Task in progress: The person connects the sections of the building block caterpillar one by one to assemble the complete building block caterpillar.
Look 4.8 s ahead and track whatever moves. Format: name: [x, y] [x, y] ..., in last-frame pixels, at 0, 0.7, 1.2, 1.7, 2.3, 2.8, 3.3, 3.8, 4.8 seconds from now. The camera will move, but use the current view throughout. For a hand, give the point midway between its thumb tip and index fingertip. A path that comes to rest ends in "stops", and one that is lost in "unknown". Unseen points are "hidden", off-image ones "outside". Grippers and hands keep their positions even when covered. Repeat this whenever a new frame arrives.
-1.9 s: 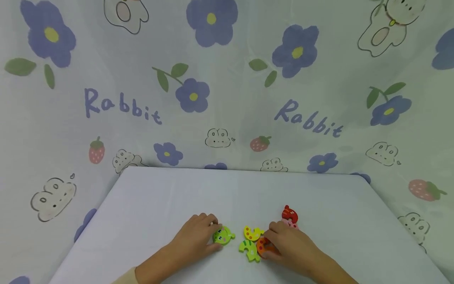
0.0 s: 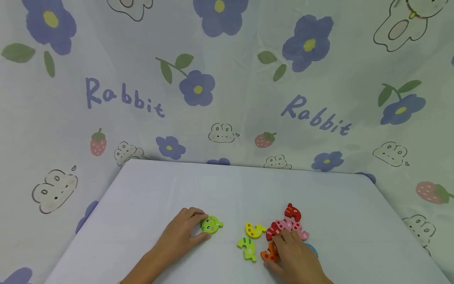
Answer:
orange dotted block: [270, 252] [272, 239] [265, 228] [247, 219] [230, 219] [224, 220] [222, 222] [222, 222] [226, 221]
right hand: [265, 260] [266, 245] [258, 232] [241, 221] [222, 220] [216, 222] [215, 224] [215, 225] [219, 225]

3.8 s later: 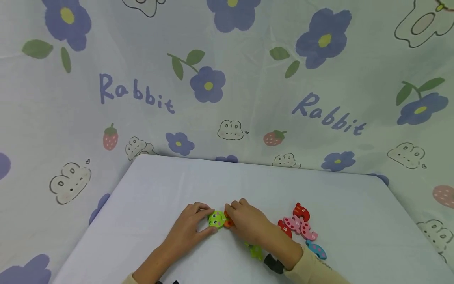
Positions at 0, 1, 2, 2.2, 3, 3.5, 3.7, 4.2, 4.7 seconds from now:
orange dotted block: [229, 219] [233, 218] [246, 218] stops
red number 2 block: [302, 212] [302, 212] [302, 212] [302, 212] [303, 213] [304, 212] [304, 210] [288, 201] [265, 199]
right hand: [222, 222] [226, 222] [262, 228] [276, 225] [299, 221] [300, 220] [300, 217] [283, 207] [260, 205]

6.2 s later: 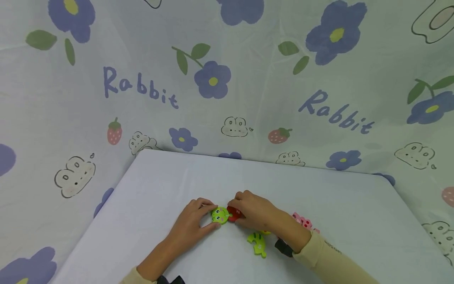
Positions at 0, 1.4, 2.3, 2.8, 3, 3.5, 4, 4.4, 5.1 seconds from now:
green caterpillar head block: [220, 215] [220, 214] [221, 214] [220, 214] [220, 214] [221, 213] [218, 210] [217, 207] [215, 207]
pink dotted block: [299, 219] [299, 219] [299, 219] [299, 219] [299, 219] [295, 219] [295, 216] [294, 219] [291, 213]
left hand: [214, 218] [213, 217] [213, 217] [214, 217] [214, 217] [213, 217] [211, 213] [208, 209] [208, 210]
right hand: [227, 219] [234, 213] [267, 210] [284, 212] [288, 216] [290, 223] [288, 223] [287, 227] [283, 218]

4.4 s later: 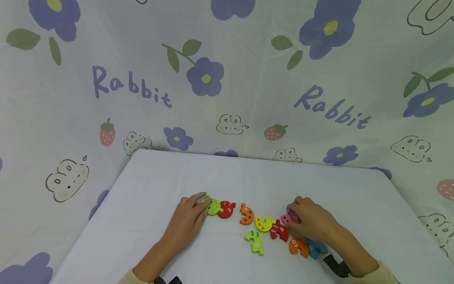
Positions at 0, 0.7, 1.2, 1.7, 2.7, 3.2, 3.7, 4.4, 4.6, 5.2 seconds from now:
pink dotted block: [290, 217] [287, 211] [269, 201] [244, 197] [234, 203] stops
right hand: [284, 224] [280, 215] [262, 206] [238, 203] [227, 206] [226, 207] [227, 209] [236, 203] [243, 204] [255, 220]

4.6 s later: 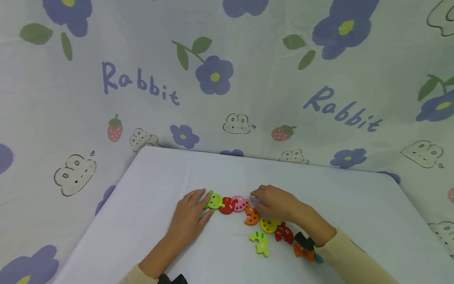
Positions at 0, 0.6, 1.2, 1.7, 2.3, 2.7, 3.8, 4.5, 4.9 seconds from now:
yellow dotted block: [269, 226] [269, 226] [269, 226] [269, 226] [269, 226] [269, 226] [274, 216] hidden hidden
left hand: [207, 206] [207, 205] [207, 205] [207, 204] [204, 203] [203, 203] [204, 203] [215, 212] [215, 213]
right hand: [248, 204] [261, 221] [255, 248] [254, 252] [258, 253] [261, 253] [266, 241] [242, 213] [229, 205]

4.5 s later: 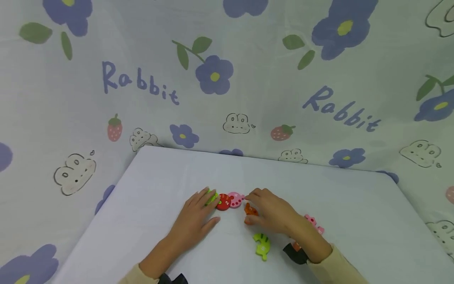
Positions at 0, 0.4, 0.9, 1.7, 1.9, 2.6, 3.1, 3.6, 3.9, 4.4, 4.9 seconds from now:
orange dotted block: [250, 211] [250, 211] [250, 211] [250, 211] [250, 211] [250, 214] [248, 206] [242, 200] [239, 202] [237, 203] [236, 204]
pink dotted block: [236, 200] [235, 200] [236, 198] [259, 195] [260, 195] [258, 193] hidden hidden hidden hidden hidden
right hand: [241, 213] [229, 204] [229, 202] [253, 198] [252, 202] [243, 219] [240, 210] [235, 203] [231, 205] [229, 207] [228, 208]

